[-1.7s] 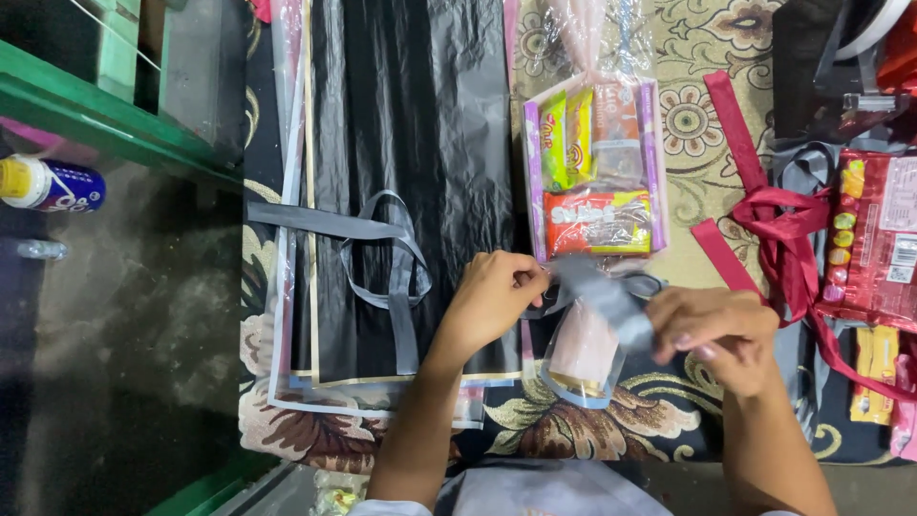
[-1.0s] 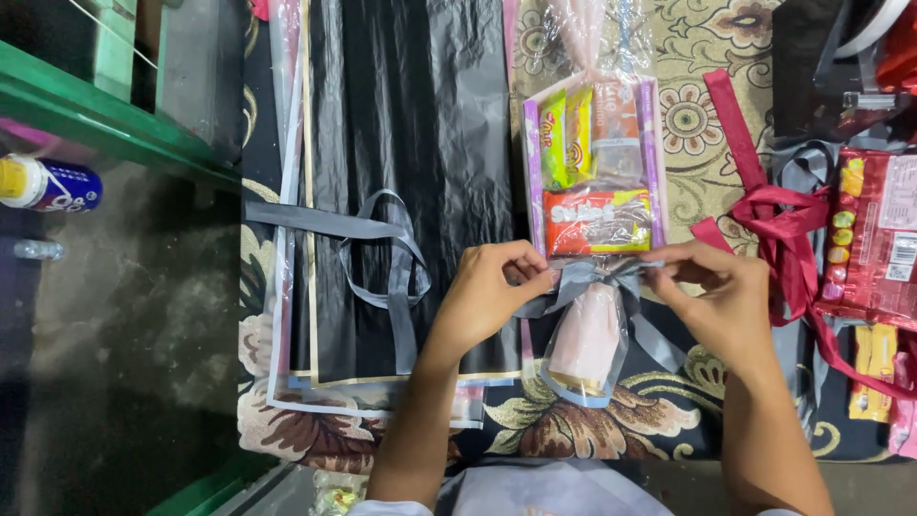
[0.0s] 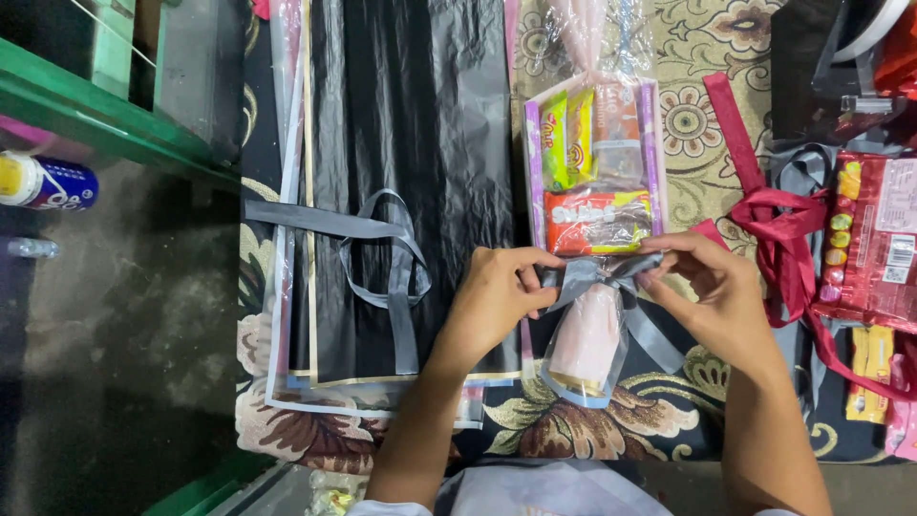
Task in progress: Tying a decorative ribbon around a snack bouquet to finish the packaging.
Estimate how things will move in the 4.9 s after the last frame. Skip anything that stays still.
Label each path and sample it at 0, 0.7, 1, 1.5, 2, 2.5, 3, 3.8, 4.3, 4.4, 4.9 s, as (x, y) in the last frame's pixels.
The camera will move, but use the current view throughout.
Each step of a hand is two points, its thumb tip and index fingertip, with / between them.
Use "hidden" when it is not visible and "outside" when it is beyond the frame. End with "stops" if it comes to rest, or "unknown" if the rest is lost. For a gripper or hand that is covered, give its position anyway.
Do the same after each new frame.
left hand: (557, 291)/(564, 273) (559, 273)/(543, 287) (534, 257)/(521, 273) (550, 264)/(535, 274) (551, 265)/(544, 261) (537, 269)/(532, 269) (547, 268)/(544, 238) (546, 276)/(552, 256) (526, 258)/(532, 252) (525, 259)/(529, 250) (515, 264)/(525, 255)
right hand: (644, 280)/(644, 244) (669, 256)/(653, 252) (665, 255)/(650, 256) (687, 236)/(670, 242) (659, 269)/(652, 257) (663, 270)/(678, 260) (674, 267)/(673, 252) (652, 274)/(652, 255) (681, 274)/(663, 254) (684, 275)/(664, 255) (689, 273)/(664, 263)

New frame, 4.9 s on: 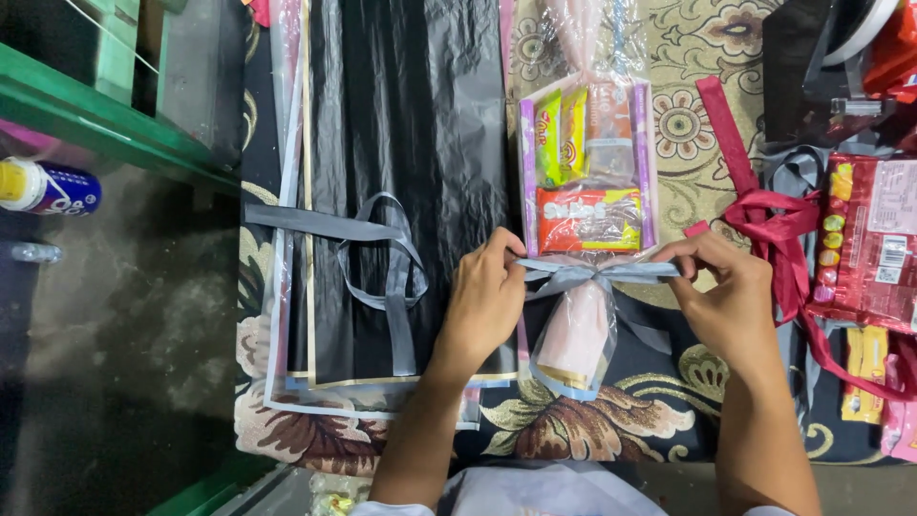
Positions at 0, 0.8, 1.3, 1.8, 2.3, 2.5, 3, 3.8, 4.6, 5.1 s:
cellophane-wrapped snack bouquet: (586, 173) (593, 189) (594, 190) (612, 175) (640, 255) (597, 239) (540, 109) (574, 122) (570, 115) (572, 124)
gray satin ribbon: (580, 272) (579, 289) (585, 321) (558, 342) (549, 407) (471, 235) (487, 12) (558, 3) (562, 0) (567, 15)
left hand: (509, 266)/(520, 257) (549, 265)/(541, 210) (631, 247)/(543, 153) (626, 284)/(556, 138) (633, 361)/(591, 230) (590, 327)/(580, 188) (571, 202)/(476, 140) (554, 272)/(509, 209) (547, 240)/(547, 231) (552, 237)/(556, 234)
right hand: (681, 274)/(657, 265) (674, 262)/(648, 246) (642, 227)/(658, 173) (668, 290)/(685, 180) (697, 348)/(583, 188) (652, 299)/(571, 162) (542, 205)/(619, 86) (625, 272)/(651, 209) (593, 229)/(578, 224) (574, 237)/(565, 252)

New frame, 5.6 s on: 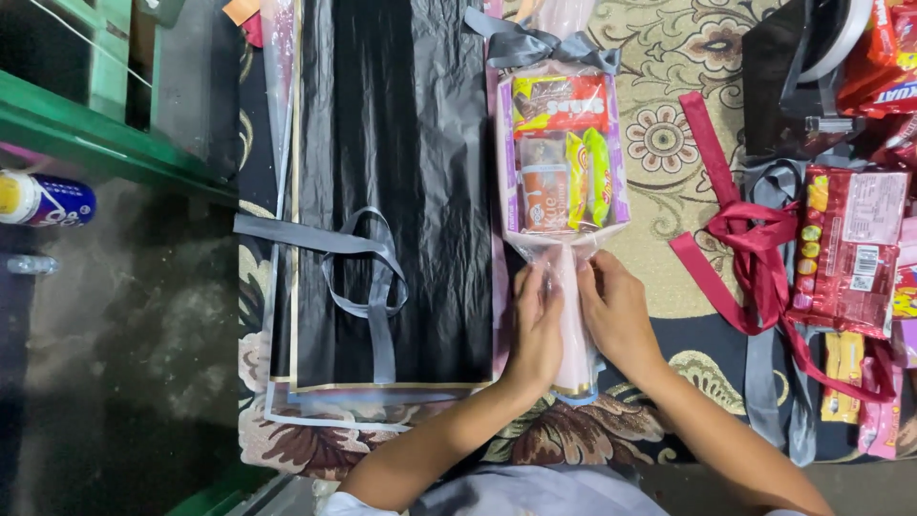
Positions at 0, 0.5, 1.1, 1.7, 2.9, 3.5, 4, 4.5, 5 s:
gray satin ribbon: (365, 255) (365, 255) (365, 255) (512, 223) (527, 259) (534, 231) (554, 283) (533, 266) (540, 266)
left hand: (560, 283)/(553, 254) (584, 310)/(518, 255) (507, 256)/(459, 213) (533, 270)/(539, 267) (540, 279)/(522, 243) (530, 277)/(535, 254) (537, 287)/(526, 286) (513, 275)/(520, 267) (508, 272)/(497, 268)
right hand: (584, 255)/(575, 265) (595, 276)/(593, 259) (623, 285)/(627, 269) (545, 275)/(563, 248) (633, 237)/(628, 222) (547, 302)/(558, 293) (655, 253)/(654, 264) (646, 230)/(673, 201) (596, 256)/(602, 266)

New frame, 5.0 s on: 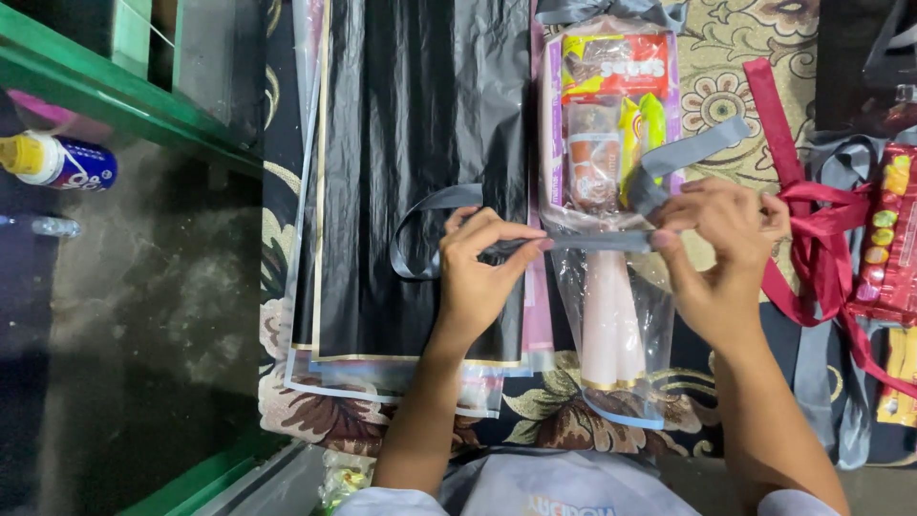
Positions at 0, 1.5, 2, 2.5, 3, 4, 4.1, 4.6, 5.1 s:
gray satin ribbon: (580, 241) (516, 196) (513, 211) (523, 200) (502, 215) (496, 223) (496, 222) (543, 252) (543, 239)
left hand: (549, 244)/(539, 239) (577, 265)/(559, 198) (494, 219)/(494, 216) (563, 247)/(560, 249) (562, 259)/(568, 268) (573, 264)/(575, 246) (569, 269)/(577, 254) (521, 245)/(515, 223) (508, 212)/(510, 201)
right hand: (651, 229)/(655, 241) (618, 249)/(621, 245) (634, 238)/(634, 233) (620, 254)/(620, 246) (621, 229)/(615, 239) (607, 252)/(605, 256) (622, 260)/(645, 264) (847, 165)/(863, 136) (736, 174)/(787, 114)

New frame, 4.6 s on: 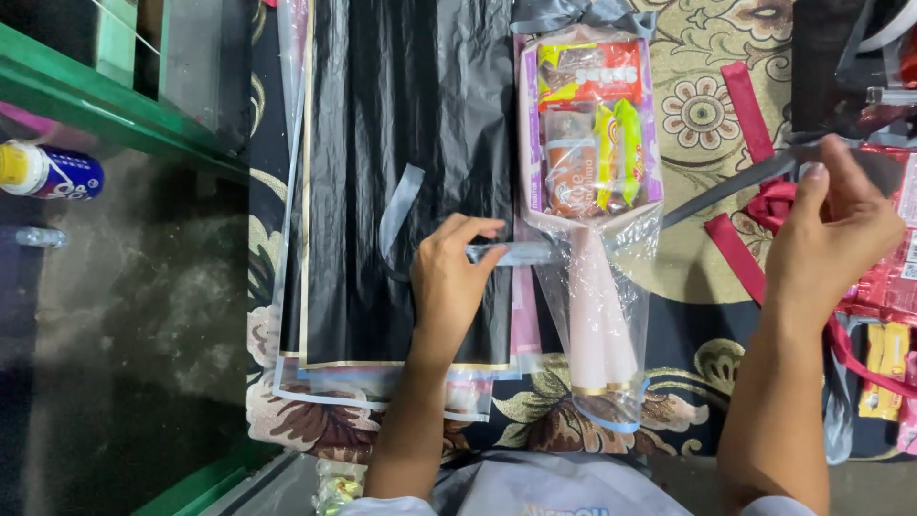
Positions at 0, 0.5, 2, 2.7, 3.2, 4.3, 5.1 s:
gray satin ribbon: (527, 254) (525, 241) (646, 257) (539, 257) (559, 255) (687, 193) (603, 162)
left hand: (507, 248)/(501, 226) (494, 215)/(495, 204) (519, 96)/(527, 65) (517, 206)/(473, 232) (478, 188)/(474, 191) (585, 215)/(611, 186) (599, 168)/(599, 186)
right hand: (820, 164)/(835, 136) (714, 175)/(760, 115) (787, 109)/(778, 82) (667, 187)/(728, 224) (705, 207)/(665, 199) (733, 75)/(736, 50) (628, 150)/(621, 108)

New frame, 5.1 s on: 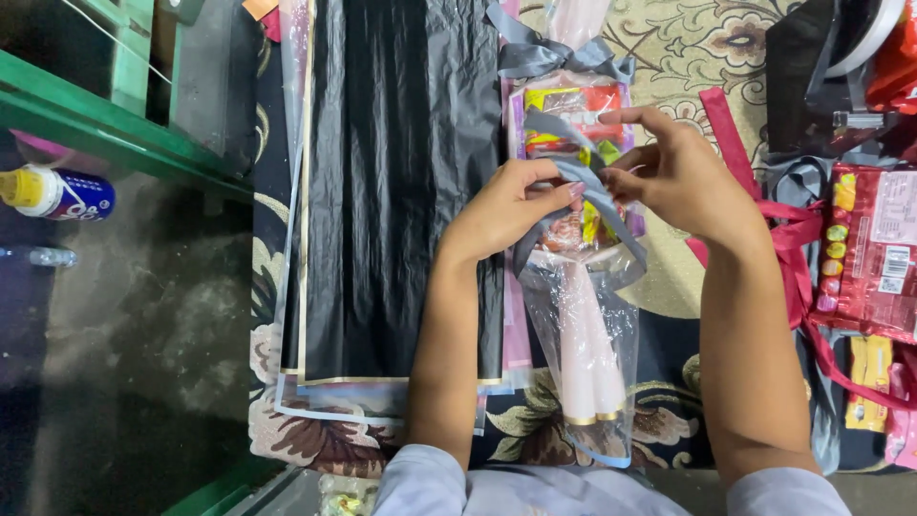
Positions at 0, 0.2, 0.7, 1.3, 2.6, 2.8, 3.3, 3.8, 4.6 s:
gray satin ribbon: (585, 183) (585, 175) (581, 175) (583, 172) (568, 184) (568, 180) (579, 196) (569, 224) (578, 250)
left hand: (580, 190)/(581, 206) (574, 180)/(582, 168) (570, 171)/(568, 164) (576, 179)/(568, 177) (561, 189)/(575, 182) (556, 181)/(582, 184) (550, 211)/(552, 226) (523, 249)/(527, 247) (439, 189)/(418, 144)
right hand: (607, 173)/(600, 134) (627, 149)/(625, 97) (637, 231)/(623, 230) (605, 150)/(616, 167) (601, 257)/(581, 219) (607, 257)/(579, 242) (595, 197)/(568, 196) (678, 154)/(681, 171) (689, 198)/(742, 236)

